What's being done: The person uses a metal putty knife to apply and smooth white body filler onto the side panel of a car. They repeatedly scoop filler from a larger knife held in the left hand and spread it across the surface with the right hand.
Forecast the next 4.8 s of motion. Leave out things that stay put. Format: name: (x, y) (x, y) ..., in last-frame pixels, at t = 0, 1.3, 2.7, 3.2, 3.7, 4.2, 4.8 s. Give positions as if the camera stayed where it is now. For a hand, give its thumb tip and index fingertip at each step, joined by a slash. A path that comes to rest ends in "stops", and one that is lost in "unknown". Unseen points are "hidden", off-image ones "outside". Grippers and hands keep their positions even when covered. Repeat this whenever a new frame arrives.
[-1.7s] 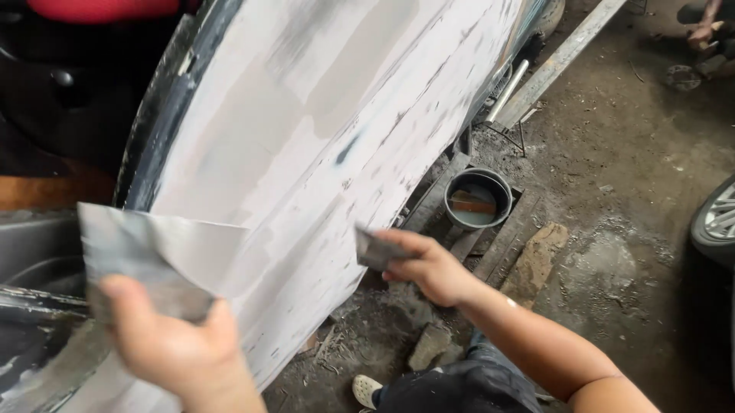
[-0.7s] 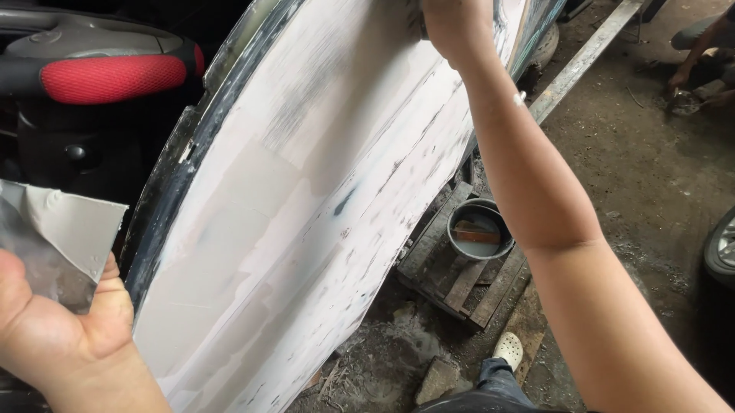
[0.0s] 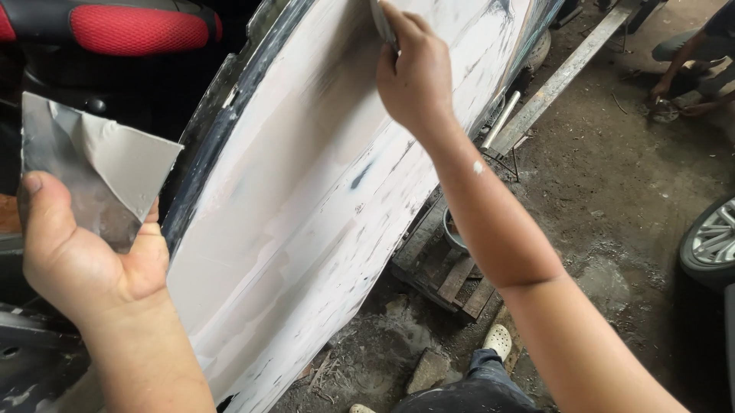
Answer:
metal putty blade with mound of filler: (94, 170) (100, 171) (89, 171) (94, 169) (94, 172) (93, 179) (80, 182)
flat metal putty spreader: (382, 21) hidden hidden (389, 12) (309, 107) (456, 20) (447, 8)
left hand: (36, 175)/(42, 148) (39, 173)/(50, 148) (25, 175)/(26, 149) (28, 177)/(44, 149) (32, 178)/(39, 150) (26, 186)/(34, 160) (15, 185)/(23, 147)
right hand: (394, 44)/(385, 4) outside outside (394, 28)/outside (322, 140)/(311, 95) (463, 31)/(462, 10) outside/(466, 2)

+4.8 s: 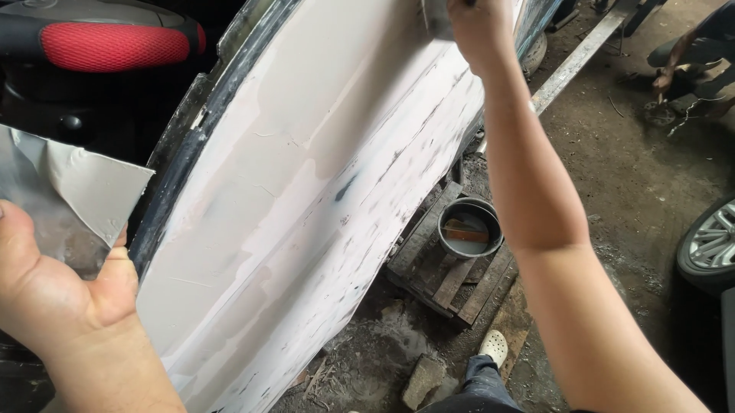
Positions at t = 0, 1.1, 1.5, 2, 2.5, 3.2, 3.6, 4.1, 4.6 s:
metal putty blade with mound of filler: (67, 197) (272, 316) (358, 294) (344, 313) (157, 195) (14, 132) (43, 130) (67, 115) (76, 113)
flat metal putty spreader: (438, 16) (381, 270) (400, 308) (412, 282) (469, 240) (387, 38) (336, 6) (320, 20) (297, 46)
left hand: outside/(9, 163) (254, 337)/(257, 305) (357, 310)/(349, 280) (308, 321)/(310, 291) (108, 230)/(96, 192) outside outside (12, 137)/outside (10, 132)/outside
right hand: outside/(456, 10) (399, 293)/(353, 289) (403, 350)/(379, 319) (426, 327)/(400, 305) (479, 265)/(458, 239) (385, 75)/(373, 41) (327, 52)/(313, 18) (316, 69)/(299, 35) (294, 100)/(274, 67)

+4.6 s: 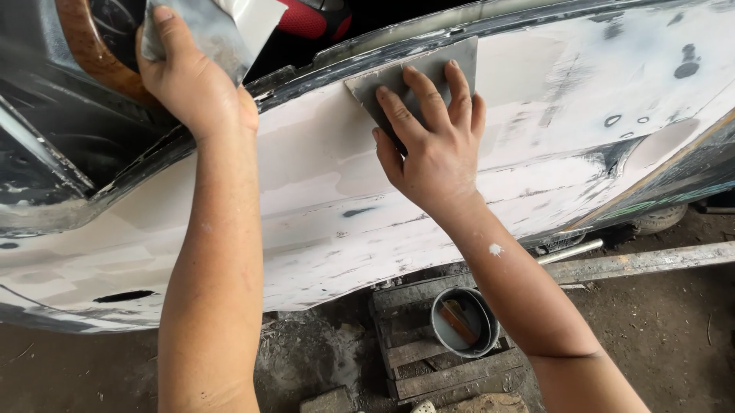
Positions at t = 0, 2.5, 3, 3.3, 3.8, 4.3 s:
metal putty blade with mound of filler: (218, 28) hidden (472, 292) (464, 306) (412, 312) (406, 307)
flat metal putty spreader: (416, 89) (621, 223) (566, 298) (507, 328) (588, 95) hidden
left hand: (159, 16)/(163, 1) (217, 107)/(226, 94) (442, 292)/(443, 275) (453, 319)/(453, 296) (391, 319)/(389, 303) (387, 310)/(388, 298)
right hand: (381, 130)/(383, 94) (617, 242)/(624, 206) (566, 331)/(554, 309) (511, 356)/(493, 338) (593, 123)/(608, 83) unknown

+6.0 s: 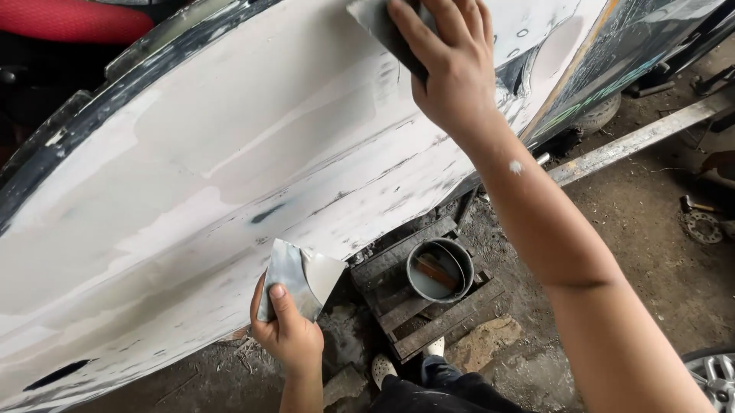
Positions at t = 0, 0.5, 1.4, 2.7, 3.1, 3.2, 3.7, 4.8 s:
metal putty blade with mound of filler: (299, 280) (304, 275) (323, 256) (267, 285) (279, 280) (279, 279) (284, 276) (308, 262)
flat metal putty spreader: (400, 25) (379, 39) (396, 236) (390, 123) (370, 74) (361, 53) (387, 138) (401, 19)
left hand: (278, 290)/(279, 272) (282, 283)/(281, 269) (297, 266)/(300, 245) (243, 298)/(241, 278) (255, 293)/(254, 275) (255, 291)/(258, 273) (260, 285)/(265, 267) (282, 269)/(283, 256)
right hand: (419, 50)/(393, 12) (399, 60)/(374, 26) (402, 257)/(374, 235) (389, 147)/(369, 118) unknown

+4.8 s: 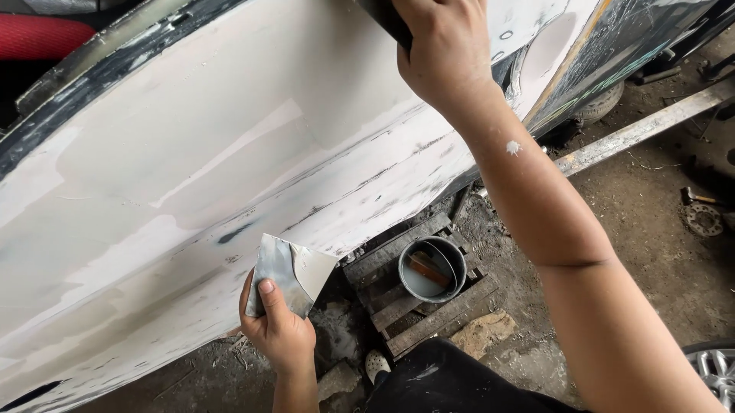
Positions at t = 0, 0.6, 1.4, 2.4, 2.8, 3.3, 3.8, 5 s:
metal putty blade with mound of filler: (291, 275) (300, 265) (302, 276) (328, 266) (355, 306) (377, 265) (428, 193) (366, 243)
flat metal putty spreader: (388, 16) (409, 137) (381, 17) (381, 249) (391, 280) (430, 290) (532, 186) (536, 40)
left hand: (263, 284)/(266, 268) (274, 275)/(277, 254) (269, 283)/(269, 260) (296, 273)/(300, 255) (348, 308)/(344, 285) (362, 271)/(368, 256) (407, 196)/(404, 180) (345, 239)/(342, 228)
right hand: (414, 29)/(390, 1) (411, 163)/(394, 133) (412, 21)/outside (396, 257)/(361, 230) (401, 305)/(372, 281) (429, 312)/(418, 289) (521, 216)/(518, 176) (527, 69)/(528, 32)

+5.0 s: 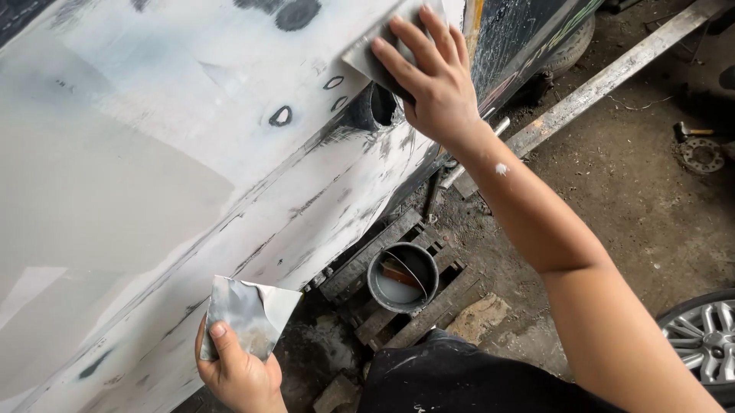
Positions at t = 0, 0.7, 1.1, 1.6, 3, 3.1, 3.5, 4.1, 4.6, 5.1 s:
metal putty blade with mound of filler: (248, 317) (253, 306) (250, 302) (249, 298) (258, 268) (274, 246) (284, 221) (234, 258) (229, 261) (228, 261)
flat metal putty spreader: (395, 48) (399, 68) outside outside outside (382, 63) (371, 182) (339, 9) outside outside
left hand: (214, 325)/(220, 306) (218, 314)/(226, 293) (217, 305)/(223, 287) (218, 301)/(225, 284) (233, 278)/(246, 265) (249, 251)/(254, 221) (263, 235)/(263, 206) (208, 276)/(203, 245) (198, 277)/(197, 252) (195, 278)/(197, 252)
right hand: (400, 79)/(377, 45) (407, 98)/(378, 66) outside outside (399, 16)/outside (378, 76)/(347, 44) (385, 213)/(342, 190) (351, 50)/outside outside (324, 17)/outside

